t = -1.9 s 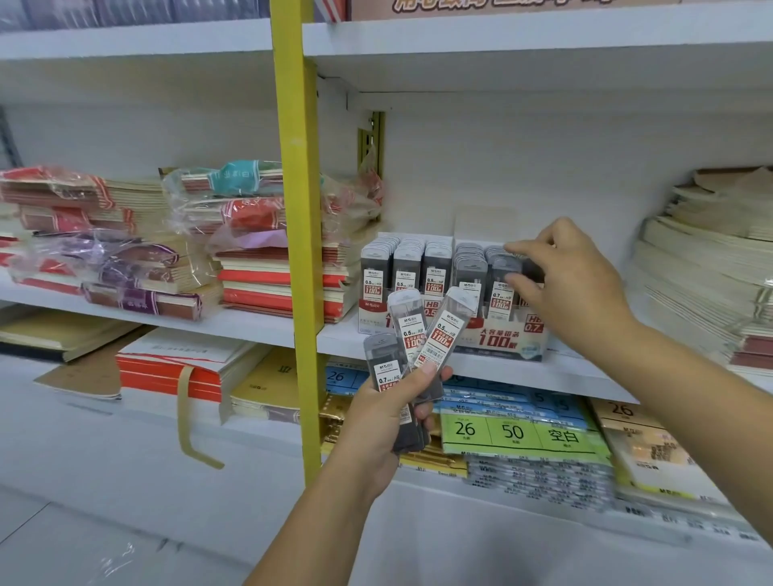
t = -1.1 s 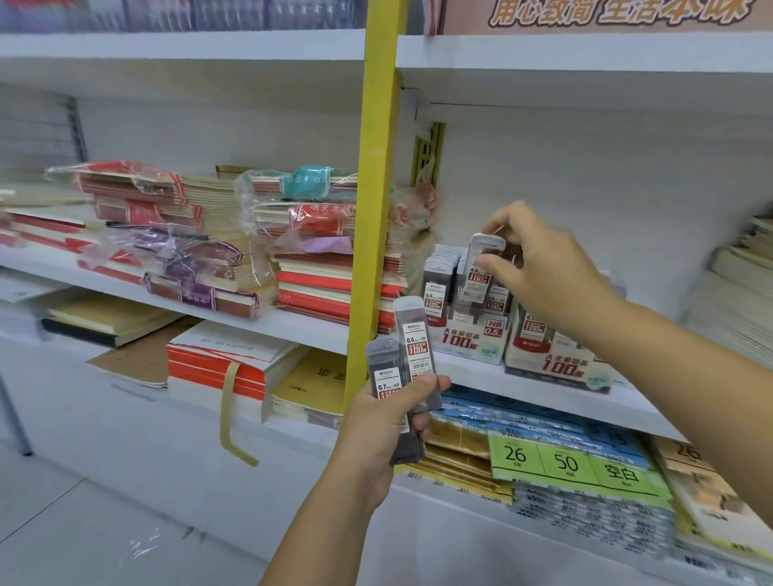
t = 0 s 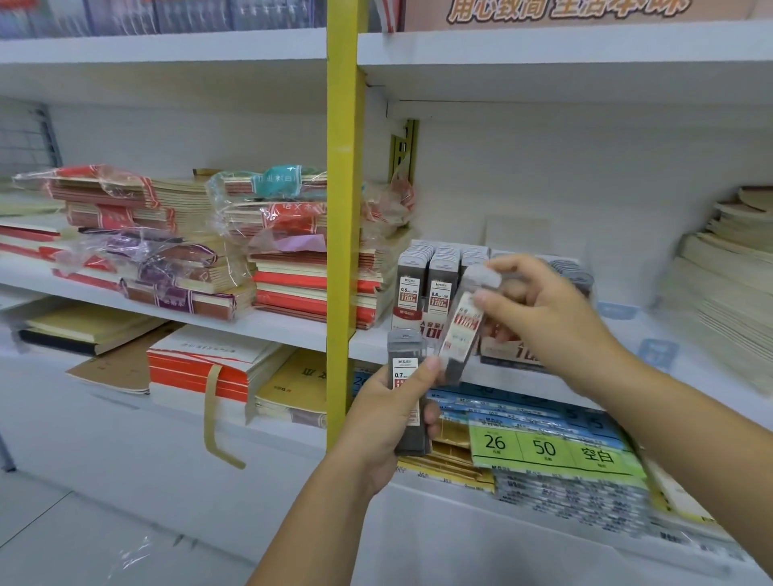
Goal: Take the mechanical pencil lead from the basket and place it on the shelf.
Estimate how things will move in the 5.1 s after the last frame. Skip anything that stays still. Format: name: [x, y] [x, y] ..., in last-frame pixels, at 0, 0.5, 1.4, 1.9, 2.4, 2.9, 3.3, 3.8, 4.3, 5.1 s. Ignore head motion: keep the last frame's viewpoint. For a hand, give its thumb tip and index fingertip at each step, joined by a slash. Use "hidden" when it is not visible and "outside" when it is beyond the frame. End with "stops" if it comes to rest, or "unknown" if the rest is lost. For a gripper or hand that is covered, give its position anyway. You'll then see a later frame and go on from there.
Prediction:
white-capped pencil lead case: [465, 324] [470, 285] [475, 293] stops
grey-capped pencil lead case: [407, 384] [412, 381] [438, 372] [576, 270] [564, 282] [548, 308] [559, 311] [559, 311] hidden hidden
grey-capped pencil lead case: hidden hidden [417, 366] [455, 383] [463, 378] [485, 380] [528, 367] [598, 268] [542, 308] [543, 314]
grey-capped pencil lead case: hidden hidden hidden hidden hidden [466, 370] [495, 388] [483, 387] [485, 380] [583, 269]
left hand: [447, 357]/[447, 357] [433, 360]/[429, 353] [461, 364]/[450, 348] [460, 361]/[476, 363] [468, 353]/[472, 342] [494, 359]/[495, 346] [522, 383]/[516, 358] [496, 380]/[503, 355] [499, 374]/[499, 353] [520, 369]/[499, 301]
right hand: [473, 291]/[474, 275] [465, 264]/[467, 242] [440, 334]/[436, 311] [588, 244]/[590, 225] [568, 254]/[562, 230] [553, 290]/[548, 267] [549, 334]/[549, 317] [623, 255]/[644, 229] [550, 294]/[551, 260] [597, 259]/[595, 226]

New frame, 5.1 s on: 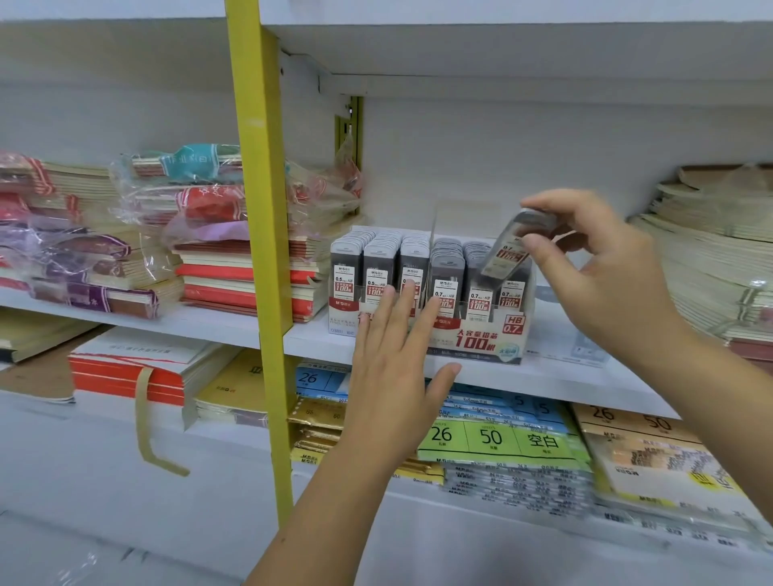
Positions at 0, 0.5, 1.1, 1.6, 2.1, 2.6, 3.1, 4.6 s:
grey-capped pencil lead case: [512, 250] [482, 293] hidden hidden hidden hidden hidden [481, 292]
left hand: [457, 358]/[435, 287] [452, 363]/[433, 291] outside outside outside outside outside outside/[489, 562]
right hand: [526, 239]/[522, 204] [488, 281]/[482, 252] outside outside outside outside outside outside/[501, 585]

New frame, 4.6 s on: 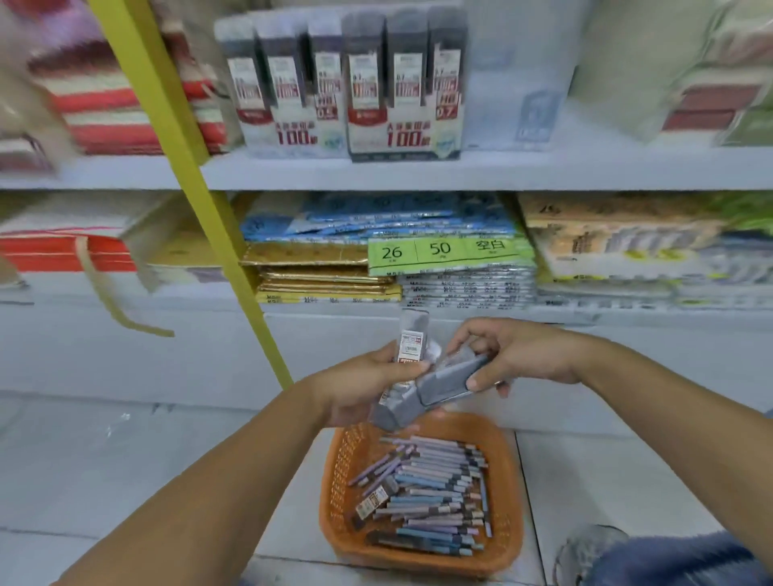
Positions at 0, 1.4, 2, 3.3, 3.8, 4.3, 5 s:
grey-capped pencil lead case: hidden [426, 224] [392, 16] hidden hidden hidden hidden
grey-capped pencil lead case: hidden [377, 201] [285, 116] [268, 52] outside [436, 47] outside
grey-capped pencil lead case: hidden [372, 259] [308, 191] [237, 165] [331, 165] [344, 173] [365, 165]
white-capped pencil lead case: hidden [343, 257] [275, 193] [200, 167] [297, 168] [312, 172] [340, 178]
left hand: [436, 366]/[439, 347] [393, 255]/[355, 223] [326, 181]/[288, 161] [249, 148]/[262, 139] [351, 154]/[328, 146] [367, 164]/[343, 150] [384, 167]/[364, 152]
right hand: [470, 390]/[447, 359] [435, 207]/[418, 178] outside [316, 18]/outside outside [450, 32]/outside [368, 121]/[367, 99]

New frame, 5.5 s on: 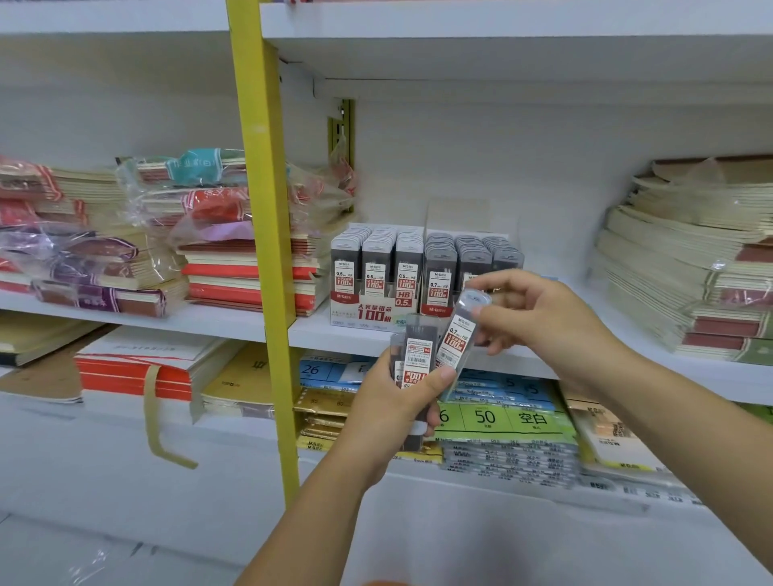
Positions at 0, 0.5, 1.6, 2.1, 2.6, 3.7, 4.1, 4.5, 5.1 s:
grey-capped pencil lead case: [459, 340] [516, 260] [496, 299] [496, 299] [496, 299] hidden hidden hidden hidden
white-capped pencil lead case: [417, 371] [417, 359] [447, 354] [414, 224] [409, 271] stops
grey-capped pencil lead case: hidden [396, 362] [376, 363] [334, 353] [329, 340] [528, 243] [505, 287] stops
white-capped pencil lead case: hidden hidden hidden hidden hidden [410, 354] [413, 351] [442, 341] [470, 337]
left hand: [453, 365]/[436, 362] [430, 353]/[430, 352] [413, 338]/[406, 333] [352, 334]/[357, 332] [344, 319]/[336, 298] [414, 341]/[424, 320] [419, 334]/[431, 317] [448, 346]/[454, 306] [460, 360]/[463, 331]
right hand: [467, 308]/[464, 288] [527, 237]/[526, 214] [463, 375]/[454, 341] [414, 212]/[420, 178] [407, 242]/[409, 236] [543, 217]/[548, 192] [508, 272]/[501, 248] [450, 316]/[443, 304] [483, 310]/[488, 295]

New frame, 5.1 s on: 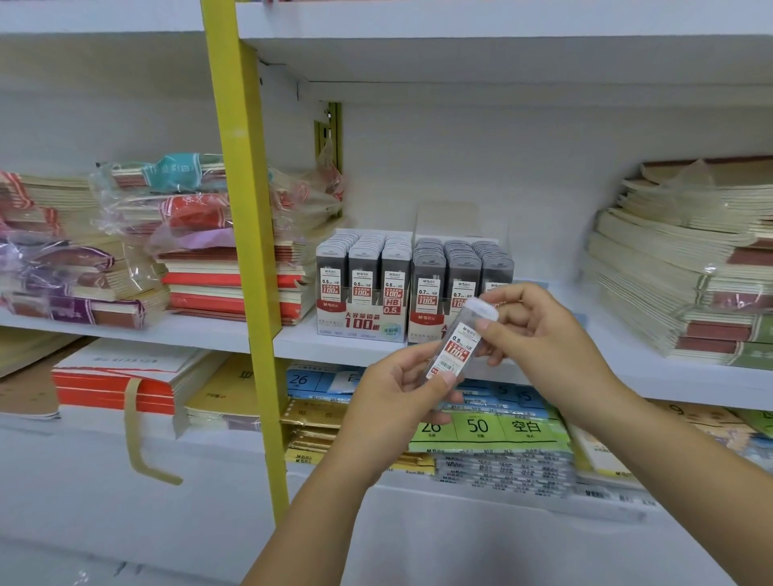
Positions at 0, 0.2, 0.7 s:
white-capped pencil lead case: [460, 346] [483, 285] [393, 258]
left hand: [450, 370]/[453, 340] [424, 335]/[425, 306] [386, 347]/[364, 290]
right hand: [472, 318]/[477, 303] [508, 256]/[517, 234] [396, 232]/[396, 218]

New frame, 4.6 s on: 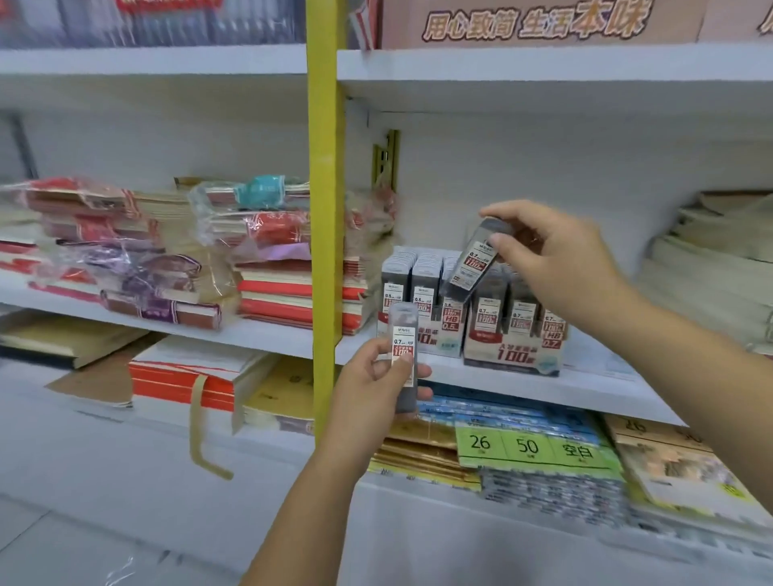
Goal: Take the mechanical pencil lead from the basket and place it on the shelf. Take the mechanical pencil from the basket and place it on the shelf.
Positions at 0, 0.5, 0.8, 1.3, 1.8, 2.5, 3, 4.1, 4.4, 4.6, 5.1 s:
grey-capped pencil lead case: [476, 260] [456, 275] [490, 242] [568, 293] hidden hidden hidden hidden hidden hidden hidden
grey-capped pencil lead case: [403, 355] [407, 350] [413, 347] [457, 357] [485, 351] [504, 280] [490, 314] hidden hidden hidden hidden
left hand: [407, 349]/[411, 338] [409, 344]/[414, 336] [414, 341]/[420, 333] [460, 352]/[462, 339] [483, 364]/[490, 341] [482, 354]/[475, 310] [467, 381]/[473, 348] outside outside outside outside
right hand: [491, 236]/[474, 211] [458, 249]/[462, 234] [504, 209]/[512, 191] [570, 268]/[569, 252] [495, 318]/[480, 292] [505, 257]/[519, 235] [533, 321]/[522, 300] outside outside outside outside

